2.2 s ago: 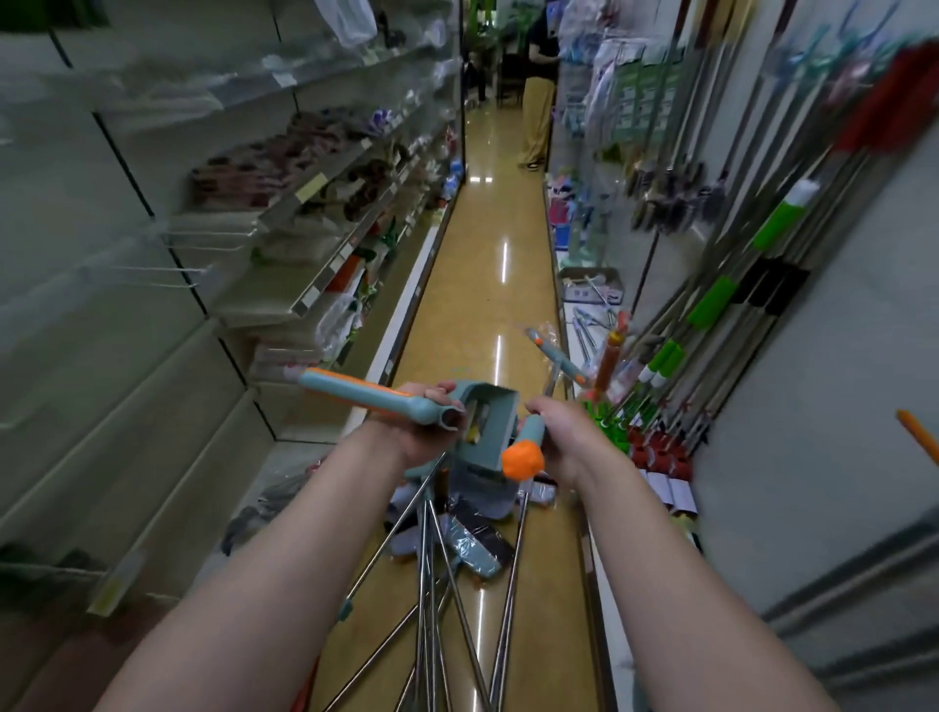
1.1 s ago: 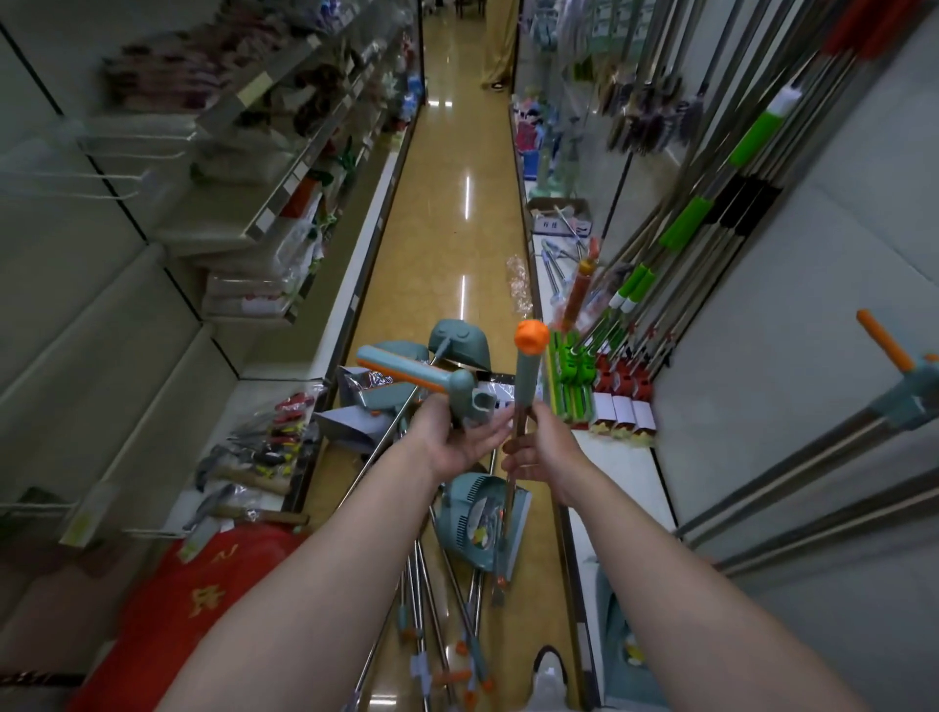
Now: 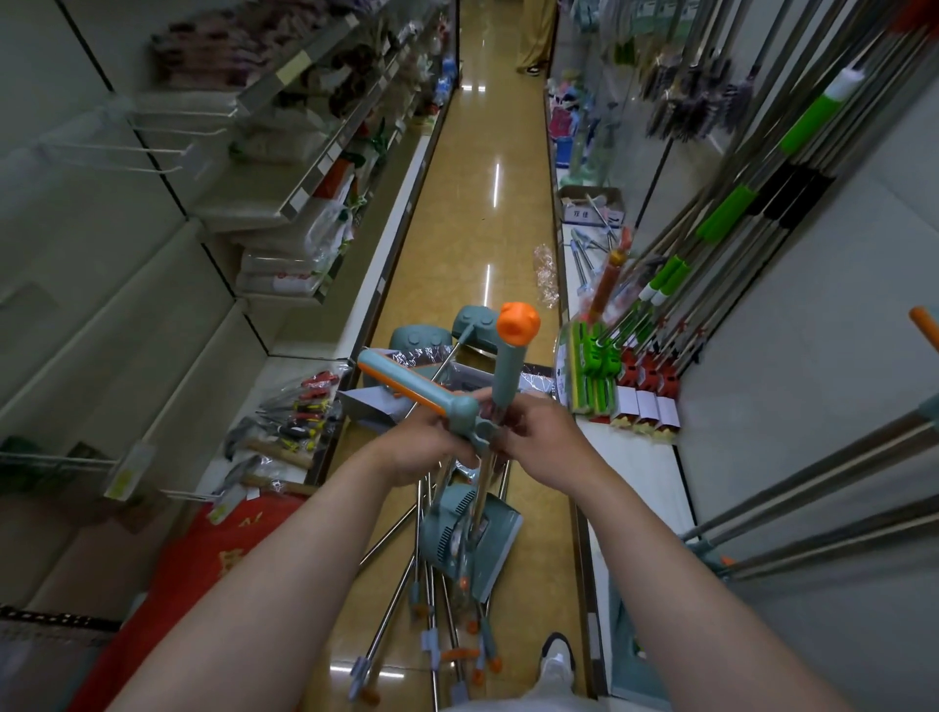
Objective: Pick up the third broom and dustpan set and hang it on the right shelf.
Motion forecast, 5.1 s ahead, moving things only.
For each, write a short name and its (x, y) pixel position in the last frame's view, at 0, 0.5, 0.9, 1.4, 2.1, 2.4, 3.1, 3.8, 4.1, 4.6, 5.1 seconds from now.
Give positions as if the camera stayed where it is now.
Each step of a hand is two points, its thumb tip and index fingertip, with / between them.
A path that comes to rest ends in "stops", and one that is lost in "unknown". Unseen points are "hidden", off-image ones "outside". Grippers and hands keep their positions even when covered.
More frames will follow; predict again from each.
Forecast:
teal long-handled dustpan: (462, 521) (457, 545) (472, 550) (469, 547) (468, 551) (471, 551) (474, 552) (497, 599) (505, 643) outside outside
teal broom with orange cap: (487, 455) (492, 448) (483, 439) (465, 444) (461, 448) (452, 445) (448, 441) (490, 459) (539, 496) (681, 579) (791, 637)
left hand: (473, 464)/(508, 398) (470, 433)/(474, 415) (489, 439)/(490, 426) (473, 437)/(477, 428) (477, 444)/(481, 434) (470, 438)/(470, 429) (485, 427)/(473, 419) (525, 450)/(523, 443) (578, 519)/(569, 512) outside/(877, 709) outside
right hand: (482, 428)/(468, 405) (466, 405)/(469, 402) (460, 384)/(461, 382) (445, 387)/(449, 370) (428, 379)/(449, 373) (423, 378)/(448, 377) (428, 361)/(450, 358) (485, 380)/(504, 366) (532, 433)/(563, 432) (881, 701)/(913, 687) outside

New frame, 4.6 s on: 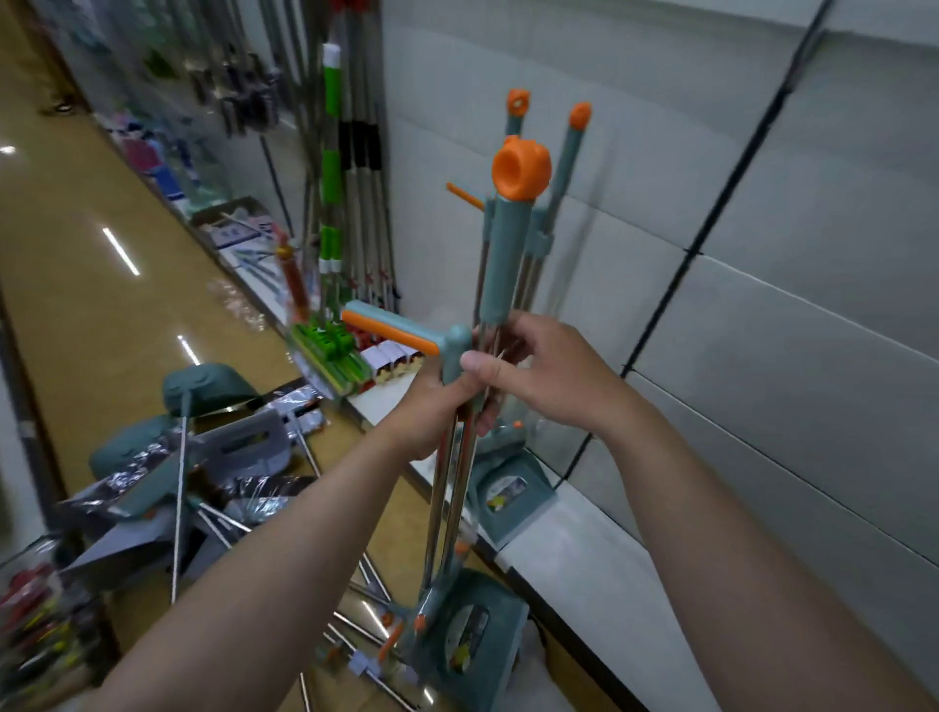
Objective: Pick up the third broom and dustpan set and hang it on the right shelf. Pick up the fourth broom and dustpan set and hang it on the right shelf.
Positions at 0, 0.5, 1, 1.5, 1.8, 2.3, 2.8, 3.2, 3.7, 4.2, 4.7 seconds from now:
teal long-handled dustpan: (469, 624) (525, 583) (543, 521) (536, 498) (536, 496) (528, 497) (523, 506) (537, 411) (537, 411) (537, 411) hidden
teal broom with orange cap: (469, 433) (538, 412) (548, 375) (544, 362) (540, 358) (538, 357) (558, 339) (548, 422) (548, 422) (548, 422) hidden
left hand: (502, 356)/(497, 374) (619, 345)/(616, 343) (607, 354)/(599, 347) (597, 336)/(587, 323) (585, 332)/(577, 317) (585, 328)/(573, 316) (496, 370)/(486, 360) (349, 455)/(339, 444) (237, 526)/(228, 517) (268, 475)/(264, 472) (314, 494)/(310, 492)
right hand: (460, 355)/(467, 340) (600, 284)/(605, 302) (626, 246)/(630, 264) (608, 244)/(609, 262) (597, 241)/(599, 257) (575, 300)/(578, 302) (529, 379)/(535, 378) (416, 426)/(417, 419) (332, 460)/(344, 445) (313, 451)/(322, 447) (334, 489)/(338, 489)

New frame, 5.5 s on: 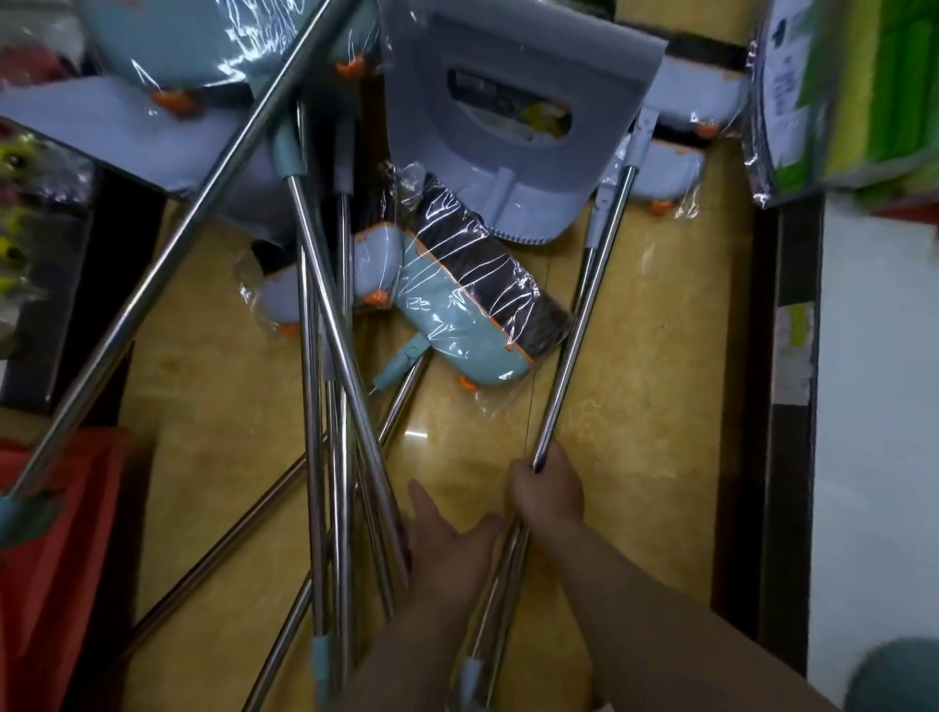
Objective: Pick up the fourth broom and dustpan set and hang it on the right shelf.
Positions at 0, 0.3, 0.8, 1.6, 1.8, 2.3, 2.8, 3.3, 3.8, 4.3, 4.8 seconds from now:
lavender broom with orange cap: (569, 367) (617, 333) (631, 314) (271, 278) (140, 314) (130, 389) (165, 360) (76, 402) (14, 456) (112, 462) (75, 470)
lavender long-handled dustpan: (161, 147) (161, 147) (161, 147) (161, 147) (161, 147) (161, 147) (161, 147) (161, 147) (161, 147) (161, 147) (150, 200)
teal long-handled dustpan: (198, 220) (198, 220) (198, 220) (198, 220) (198, 220) (198, 220) (198, 220) (198, 220) (315, 220) (404, 293) (404, 293)
left hand: (496, 506)/(414, 474) (458, 531)/(429, 500) (511, 519)/(563, 546) (250, 563)/(273, 646) (155, 550)/(186, 608) (118, 539)/(98, 628) (144, 546)/(134, 627) outside outside (69, 617)/(60, 691) (33, 678)/outside
right hand: (528, 461)/(533, 463) (572, 454)/(569, 463) (557, 510)/(549, 533) (256, 533)/(238, 481) (175, 519)/(166, 451) (331, 534)/(339, 488) (395, 507)/(401, 472) (392, 556)/(397, 488) (254, 531)/(290, 506) (380, 573)/(412, 561) (355, 624)/(355, 646)

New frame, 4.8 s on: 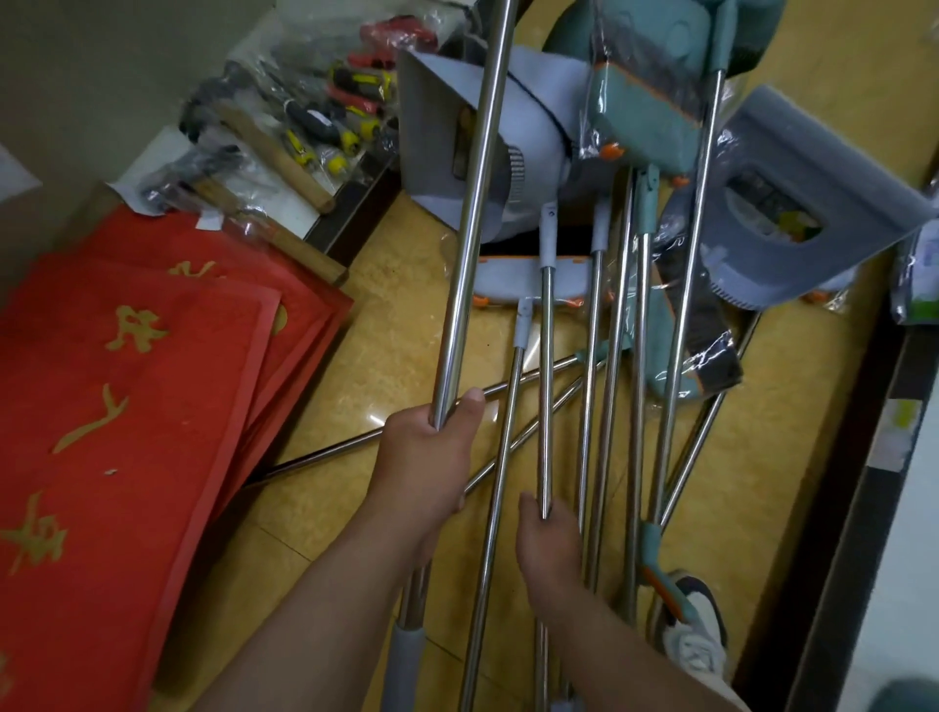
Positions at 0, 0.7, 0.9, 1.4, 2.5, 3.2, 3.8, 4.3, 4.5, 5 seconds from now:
lavender broom with orange cap: (461, 294) (378, 163) (340, 89) outside hidden hidden hidden hidden hidden hidden
lavender long-handled dustpan: (506, 154) (448, 72) outside outside (783, 300) hidden hidden hidden hidden hidden
left hand: (476, 386)/(458, 430) (417, 346)/(390, 413) (386, 322)/(358, 393) (340, 224)/(266, 321) unknown
right hand: (528, 493)/(521, 509) (462, 568)/(473, 597) (432, 492)/(433, 506) (431, 354)/(407, 330) unknown

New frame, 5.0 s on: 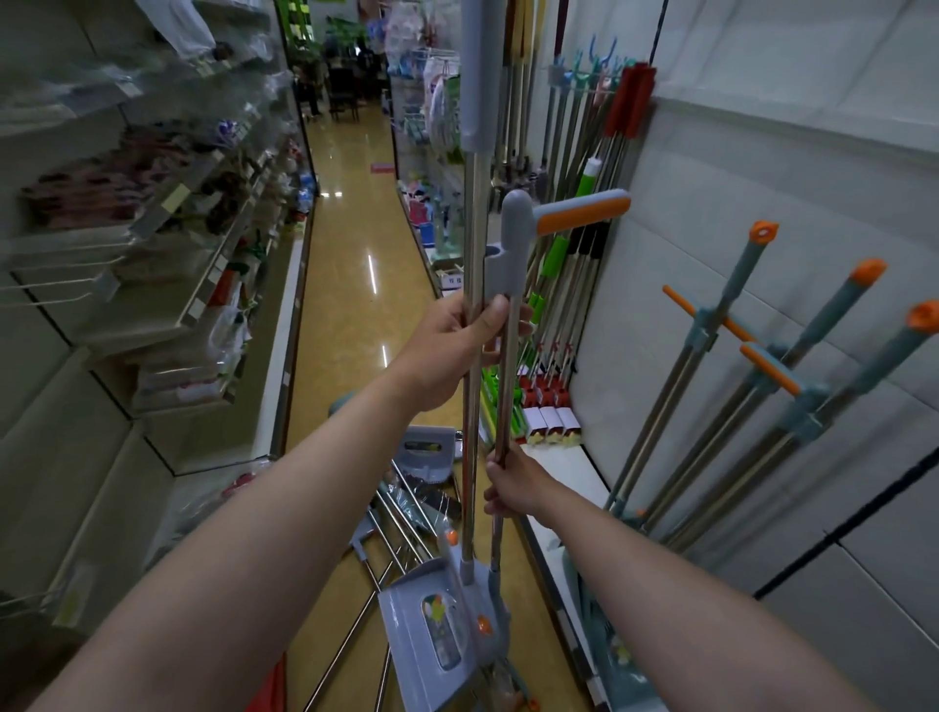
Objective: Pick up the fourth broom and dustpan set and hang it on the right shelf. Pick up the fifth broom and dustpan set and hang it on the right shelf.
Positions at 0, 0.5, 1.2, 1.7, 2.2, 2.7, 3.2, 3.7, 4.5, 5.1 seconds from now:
lavender broom with orange cap: (474, 323) (457, 330) (483, 319) (489, 346) (629, 387) (825, 520) outside outside outside hidden
lavender long-handled dustpan: (448, 624) (469, 620) (468, 612) (484, 634) (582, 662) outside outside outside outside hidden
left hand: (512, 308)/(518, 309) (514, 327)/(506, 319) (536, 375)/(531, 351) (537, 391)/(530, 391) (631, 469)/(627, 442) (835, 599)/(805, 582) outside outside (780, 596)/(776, 586) (470, 523)/(475, 519)
right hand: (490, 457)/(486, 457) (517, 326)/(515, 307) (454, 270)/(498, 257) (456, 290)/(489, 275) (641, 365)/(615, 334) (821, 505)/(870, 521) outside outside (794, 656)/(800, 686) (533, 540)/(542, 523)

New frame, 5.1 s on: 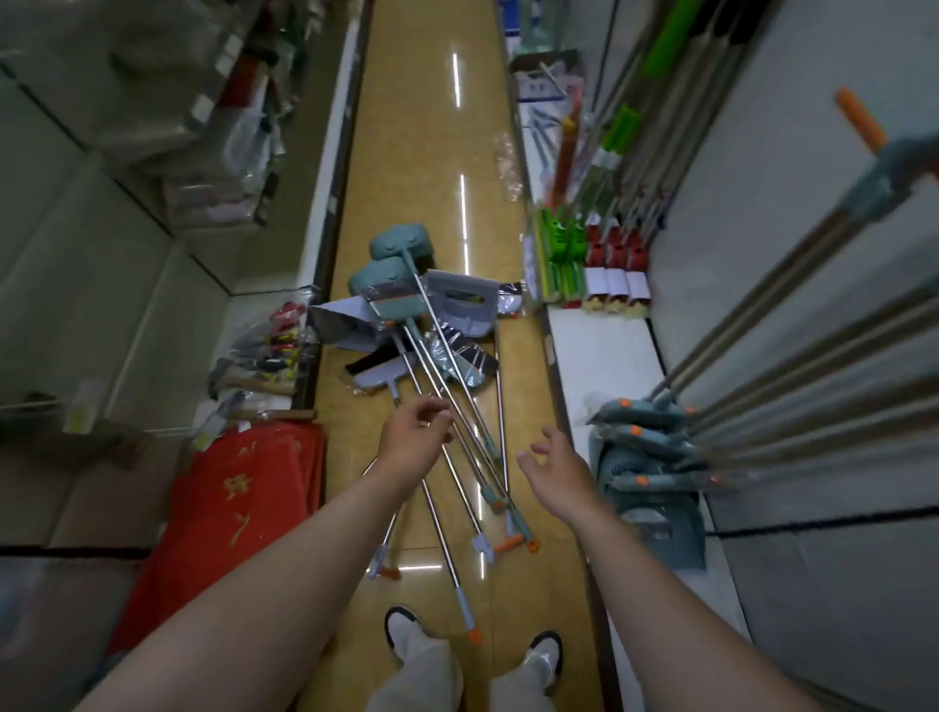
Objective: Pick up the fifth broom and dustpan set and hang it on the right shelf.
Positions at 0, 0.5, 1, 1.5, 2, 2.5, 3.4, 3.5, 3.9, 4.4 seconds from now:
teal long-handled dustpan: (443, 341) (443, 341) (443, 341) (449, 362) (424, 338) (405, 331) (397, 353) (394, 356) (396, 360) (402, 336)
teal broom with orange cap: (458, 418) (458, 418) (458, 418) (458, 418) (458, 418) (444, 386) (449, 403) (449, 405) (448, 416) (433, 394)
left hand: (446, 416)/(453, 412) (400, 429)/(405, 425) (432, 434)/(435, 432) (439, 428)/(441, 426) (450, 388)/(449, 392) (431, 384)/(433, 395) (414, 389)/(415, 398) (412, 391)/(413, 398) (411, 393)/(413, 399) (417, 363)/(415, 368)
right hand: (520, 446)/(542, 424) (465, 437)/(478, 427) (480, 428)/(490, 427) (474, 429)/(479, 429) (445, 434)/(447, 438) (468, 432)/(468, 432) (454, 446)/(464, 437) (461, 450)/(475, 443) (463, 465)/(465, 468) (436, 423)/(434, 423)

